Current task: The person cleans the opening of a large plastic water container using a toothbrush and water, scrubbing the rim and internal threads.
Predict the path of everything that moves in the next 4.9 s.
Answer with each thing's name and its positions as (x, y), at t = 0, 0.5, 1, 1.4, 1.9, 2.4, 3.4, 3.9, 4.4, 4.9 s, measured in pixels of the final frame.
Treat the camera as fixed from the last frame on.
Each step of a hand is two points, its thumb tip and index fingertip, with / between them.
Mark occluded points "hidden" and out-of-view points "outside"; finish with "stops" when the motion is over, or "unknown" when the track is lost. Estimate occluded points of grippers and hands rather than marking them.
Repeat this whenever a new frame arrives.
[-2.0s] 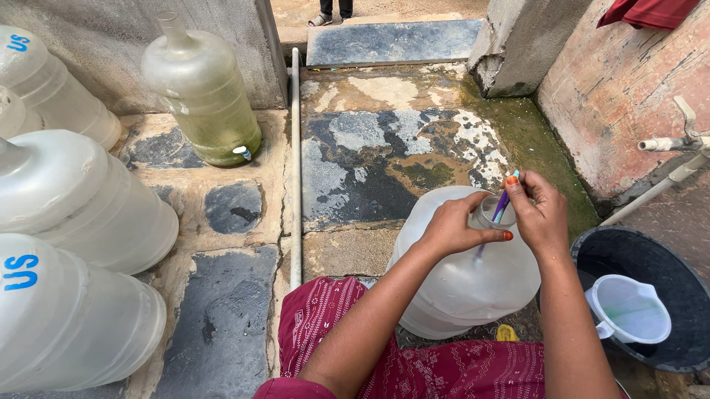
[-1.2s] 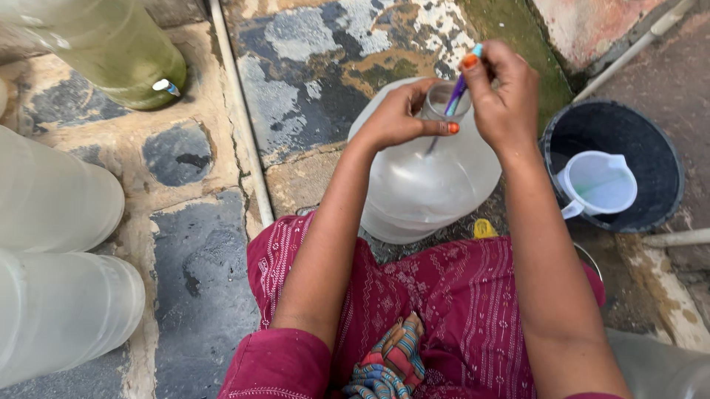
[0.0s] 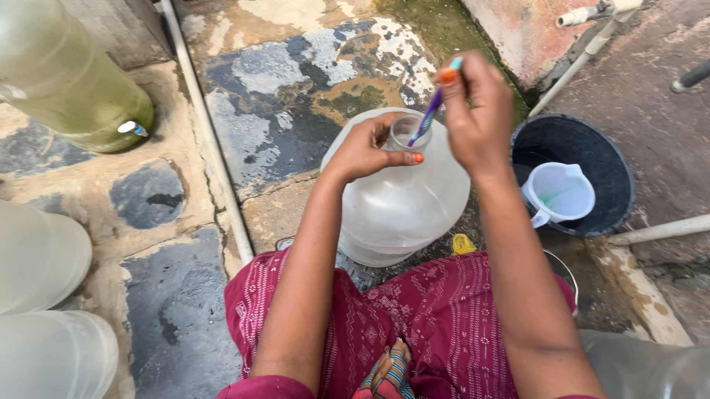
purple and teal toothbrush: (429, 114) (416, 141) (416, 139) (424, 141) (422, 140) (424, 133) (449, 127) (452, 128) (464, 124) (458, 139)
large translucent plastic water container: (395, 191) (399, 208) (400, 192) (405, 205) (401, 205) (397, 194) (401, 183) (404, 182) (397, 184) (399, 195)
left hand: (418, 164)/(416, 126) (419, 168)/(419, 133) (217, 92)/outside (443, 170)/(426, 99) (436, 173)/(425, 119) (436, 178)/(430, 125) (431, 179)/(439, 129) (418, 164)/(441, 125) (409, 164)/(431, 129) (408, 171)/(428, 142)
right hand: (445, 69)/(444, 86) (420, 103)/(426, 106) (414, 104)/(423, 111) (426, 105)/(431, 111) (431, 104)/(435, 114) (447, 105)/(448, 111) (479, 78)/(470, 95) (476, 88)/(471, 103) (500, 92)/(494, 100) (491, 109)/(483, 115)

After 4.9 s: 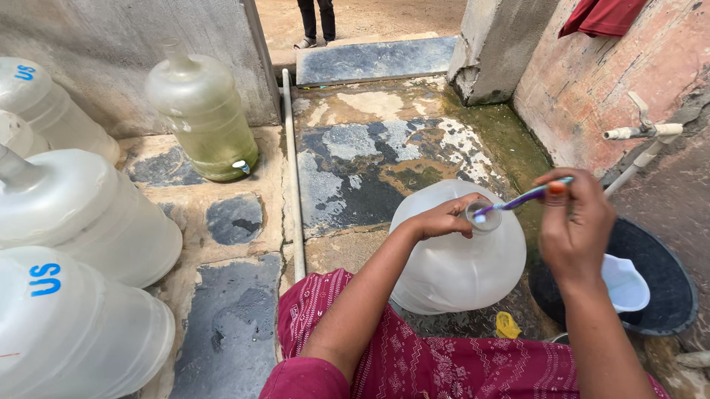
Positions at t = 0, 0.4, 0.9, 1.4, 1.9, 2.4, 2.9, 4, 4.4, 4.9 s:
purple and teal toothbrush: (521, 199) (489, 216) (490, 210) (483, 212) (483, 213) (487, 209) (489, 207) (481, 210) (527, 189) (538, 191)
large translucent plastic water container: (457, 249) (459, 242) (460, 238) (451, 244) (451, 241) (450, 239) (457, 234) stops
left hand: (469, 230)/(490, 209) (476, 229)/(497, 198) (492, 235)/(490, 189) (492, 242)/(500, 190) (489, 242)/(500, 195) (500, 237)/(496, 190) (500, 226)/(492, 189) (494, 243)/(496, 187) (487, 236)/(495, 209) (493, 233)/(501, 205)
right hand: (551, 179)/(544, 185) (508, 194)/(508, 197) (500, 188)/(502, 188) (498, 186)/(496, 189) (500, 186)/(497, 186) (502, 182)/(497, 187) (505, 180)/(499, 185) (501, 178)/(497, 186) (561, 168)/(546, 182) (582, 149)/(564, 165)

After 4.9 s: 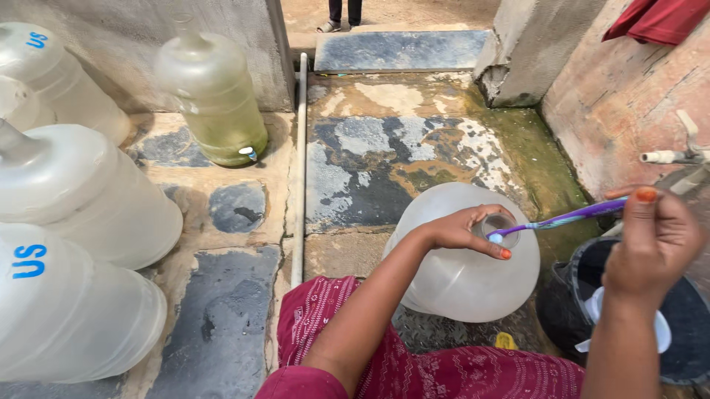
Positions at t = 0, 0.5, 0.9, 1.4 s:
purple and teal toothbrush: (557, 221) (491, 229) (517, 221) (496, 233)
left hand: (501, 257)/(511, 226) (497, 258)/(505, 211) (500, 256)/(507, 225) (498, 261)/(508, 223)
right hand: (612, 181)/(589, 195) (517, 198)/(510, 206) (555, 191)/(545, 200) (533, 196)/(523, 204)

